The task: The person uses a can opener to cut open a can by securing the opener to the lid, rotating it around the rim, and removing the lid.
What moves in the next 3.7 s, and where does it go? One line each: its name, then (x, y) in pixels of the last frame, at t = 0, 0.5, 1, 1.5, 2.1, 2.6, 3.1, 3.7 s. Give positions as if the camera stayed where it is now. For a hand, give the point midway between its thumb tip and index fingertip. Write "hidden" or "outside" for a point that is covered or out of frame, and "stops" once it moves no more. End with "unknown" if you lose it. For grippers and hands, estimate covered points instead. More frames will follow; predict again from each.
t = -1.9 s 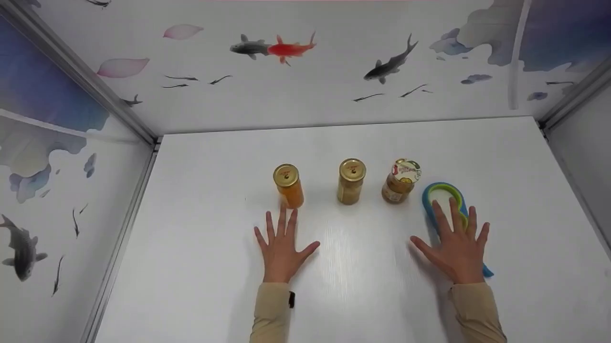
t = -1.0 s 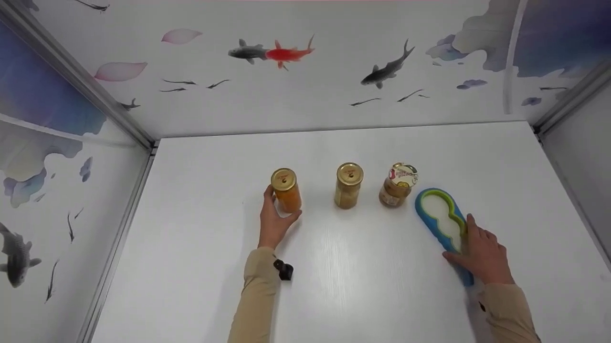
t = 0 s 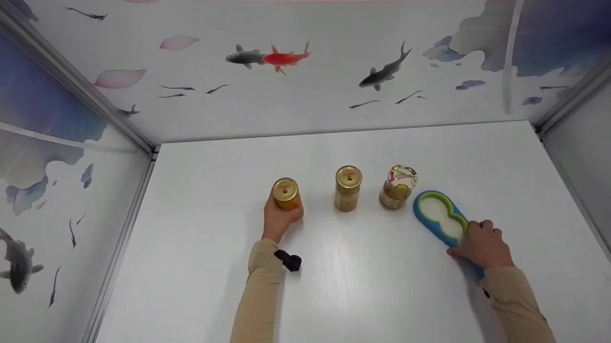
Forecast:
blue and green jar opener: (451, 228) (458, 227) (459, 231) (434, 238) (415, 235) (386, 233) (362, 235) (356, 233)
glass jar of orange contents: (287, 200) (292, 207) (300, 219) (311, 229) (321, 238) (330, 242) (348, 248) (356, 245)
gold metal jar lid: (285, 190) (290, 197) (297, 207) (310, 216) (321, 226) (332, 229) (350, 235) (357, 232)
left hand: (299, 198) (303, 204) (313, 216) (323, 224) (334, 232) (346, 235) (362, 237) (368, 235)
right hand: (463, 242) (468, 238) (475, 240) (450, 245) (430, 240) (403, 236) (379, 238) (375, 234)

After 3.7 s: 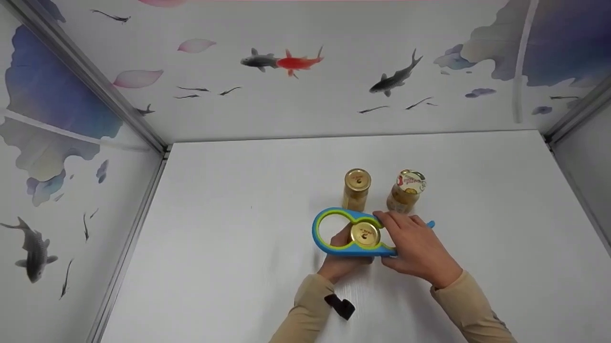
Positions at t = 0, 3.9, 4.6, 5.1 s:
blue and green jar opener: (365, 234) (382, 246) (406, 241) (412, 246)
glass jar of orange contents: (363, 248) (358, 255) (341, 250) (331, 242)
gold metal jar lid: (365, 234) (386, 244) (408, 241) (414, 246)
left hand: (376, 238) (371, 255) (358, 253) (348, 245)
right hand: (382, 237) (399, 239) (419, 239) (424, 247)

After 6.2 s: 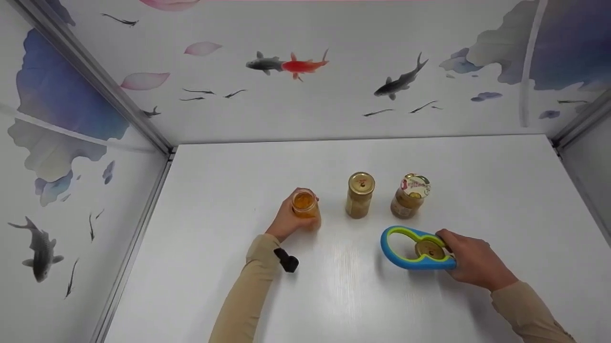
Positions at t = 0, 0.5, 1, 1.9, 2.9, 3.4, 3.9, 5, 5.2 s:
blue and green jar opener: (427, 249) (428, 248) (425, 250) (426, 250) (419, 247) (412, 244) (404, 245) (389, 246) (386, 245)
glass jar of orange contents: (306, 209) (304, 200) (305, 192) stops
gold metal jar lid: (430, 250) (430, 249) (427, 251) (429, 251) (421, 248) (415, 244) (407, 246) (391, 247) (388, 245)
left hand: (321, 209) (316, 200) (316, 191) (303, 191) (315, 233) (339, 236) (362, 237) (385, 239) (385, 239)
right hand: (442, 254) (444, 254) (440, 256) (441, 256) (434, 252) (427, 248) (417, 249) (403, 249) (401, 247)

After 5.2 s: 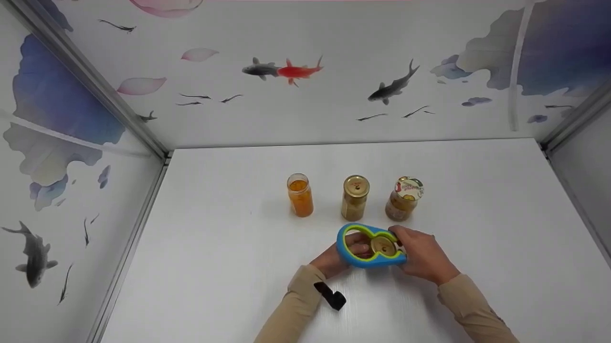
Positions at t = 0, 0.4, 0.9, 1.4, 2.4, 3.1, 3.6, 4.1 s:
blue and green jar opener: (381, 247) (378, 246) (376, 246) (377, 245) (383, 245) (396, 246) (403, 248) (403, 250)
gold metal jar lid: (383, 247) (380, 245) (379, 246) (375, 244) (368, 246) (351, 243) (339, 241) (322, 235)
left hand: (380, 241) (378, 240) (377, 239) (373, 238) (370, 243) (355, 241) (346, 238) (329, 235)
right hand: (395, 249) (393, 248) (391, 247) (390, 246) (392, 247) (406, 250) (414, 252) (414, 254)

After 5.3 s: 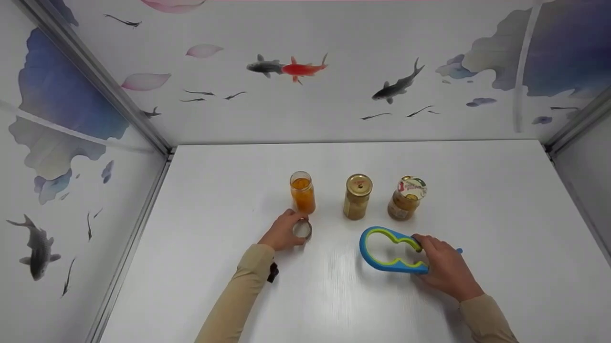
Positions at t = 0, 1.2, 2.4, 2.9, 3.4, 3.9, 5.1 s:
blue and green jar opener: (406, 252) (406, 254) (411, 256) (415, 258) (416, 256) (416, 251) (402, 221)
glass jar of pale yellow contents: (357, 200) (357, 200) (357, 200) (356, 201) (357, 200) (356, 203) (366, 227)
gold metal jar lid: (359, 185) (359, 185) (359, 185) (359, 185) (359, 185) (358, 188) (370, 215)
left hand: (312, 232) (314, 229) (347, 208) (358, 202) (366, 198) (365, 201) (376, 226)
right hand: (416, 256) (414, 259) (424, 260) (428, 262) (428, 260) (428, 256) (415, 226)

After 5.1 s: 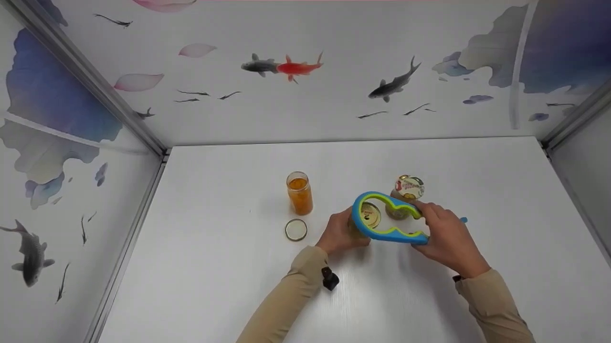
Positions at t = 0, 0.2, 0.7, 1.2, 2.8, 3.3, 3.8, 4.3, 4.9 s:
blue and green jar opener: (400, 220) (392, 218) (379, 221) (376, 224) (371, 243) (368, 248) (379, 242) (388, 242) (393, 249)
glass jar of pale yellow contents: (364, 227) (367, 230) (372, 233) (373, 236) (369, 250) (365, 248) (361, 245) (358, 243) (351, 225)
gold metal jar lid: (368, 215) (371, 218) (376, 222) (377, 225) (374, 242) (372, 245) (383, 240) (393, 241) (396, 248)
left hand: (373, 226) (377, 228) (383, 229) (383, 231) (381, 252) unknown
right hand: (413, 225) (405, 222) (394, 222) (389, 225) (389, 239) (386, 241) (396, 234) (403, 236) (408, 245)

